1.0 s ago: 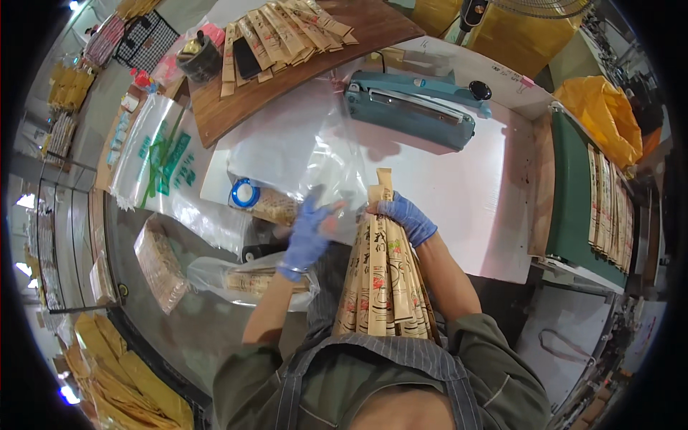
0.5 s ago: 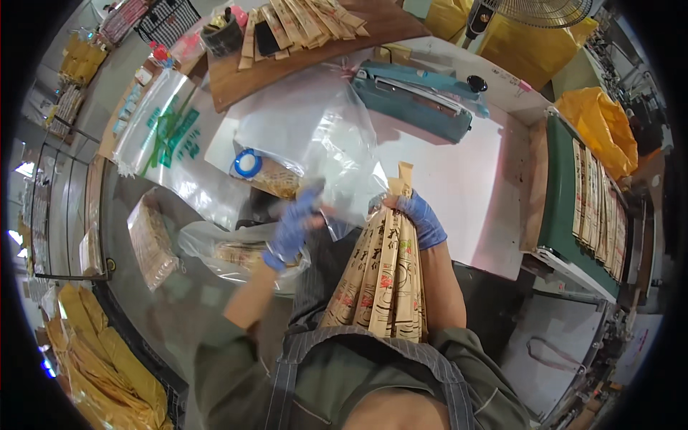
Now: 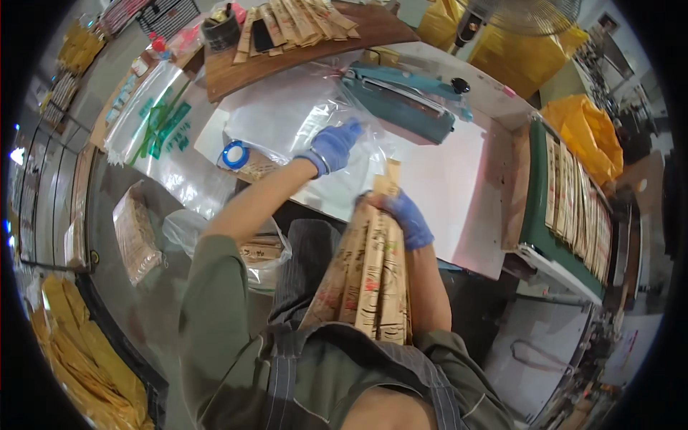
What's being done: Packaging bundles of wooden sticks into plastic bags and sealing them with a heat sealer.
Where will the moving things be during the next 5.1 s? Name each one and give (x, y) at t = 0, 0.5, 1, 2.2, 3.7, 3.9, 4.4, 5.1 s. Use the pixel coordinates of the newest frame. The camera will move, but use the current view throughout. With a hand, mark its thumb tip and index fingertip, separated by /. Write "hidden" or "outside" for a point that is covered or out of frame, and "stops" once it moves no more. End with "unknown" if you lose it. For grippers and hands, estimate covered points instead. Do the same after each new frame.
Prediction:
bundle of paper-wrapped wooden sticks: (368, 269) (352, 258) (384, 275) (417, 149) (361, 172) (353, 175) stops
clear plastic bag: (349, 161) (335, 160) (393, 244) (417, 138) (362, 163) (355, 167) stops
clear plastic bag: (274, 118) (274, 118) (274, 118) (274, 118) (288, 113) (282, 119) (320, 108) (341, 133)
bundle of paper-wrapped wooden sticks: (577, 206) (577, 206) (577, 206) (577, 206) (577, 206) (577, 206) (577, 206) (520, 153)
left hand: (344, 149)/(361, 125) (332, 214)/(334, 188) (362, 272)/(371, 260) (424, 179)/(433, 136) (281, 123)/(282, 122) (316, 128)/(314, 126) (323, 118)/(321, 104) (464, 161)/(455, 139)
right hand: (380, 199)/(367, 197) (364, 195)/(358, 158) (417, 273)/(406, 263) (457, 113)/(463, 110) (379, 163)/(389, 145) (338, 148)/(346, 139) (346, 149)/(347, 154) (512, 153)/(527, 159)

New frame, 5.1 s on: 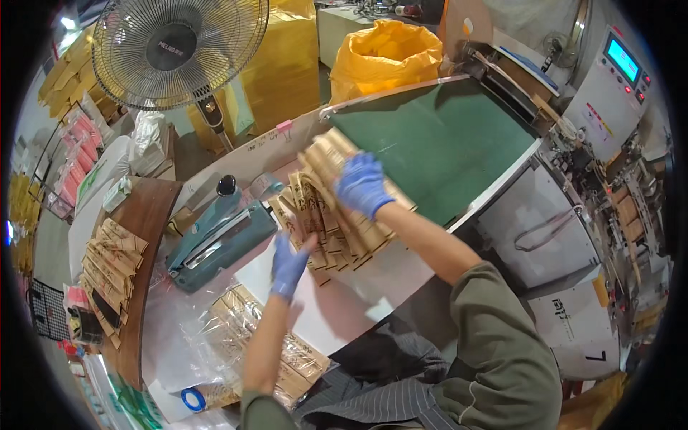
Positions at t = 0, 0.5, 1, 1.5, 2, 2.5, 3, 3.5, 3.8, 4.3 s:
clear plastic bag: (215, 339) (215, 339) (215, 339) (215, 339) (219, 343) (336, 332) (285, 296) (335, 299) (266, 308) (257, 288)
bundle of paper-wrapped wooden sticks: (333, 204) (338, 213) (318, 213) (348, 335) (320, 341) (354, 306) (300, 274) (346, 270) (310, 295) (279, 290)
left hand: (311, 242)/(289, 225) (324, 192)/(299, 193) (323, 289)/(275, 218) (300, 334)/(318, 299) (245, 361)/(228, 340) (374, 362)/(370, 355) (236, 251)/(237, 246) (330, 292)/(308, 290) (306, 319)/(275, 285) (229, 271)/(233, 270)
right hand: (341, 173)/(359, 158) (331, 184)/(330, 186) (323, 265)/(317, 221) (289, 310)/(271, 288) (265, 340)/(263, 339) (316, 298)/(303, 294) (335, 254)/(325, 237) (367, 222)/(364, 176) (245, 236)/(242, 227) (227, 184)/(231, 190)

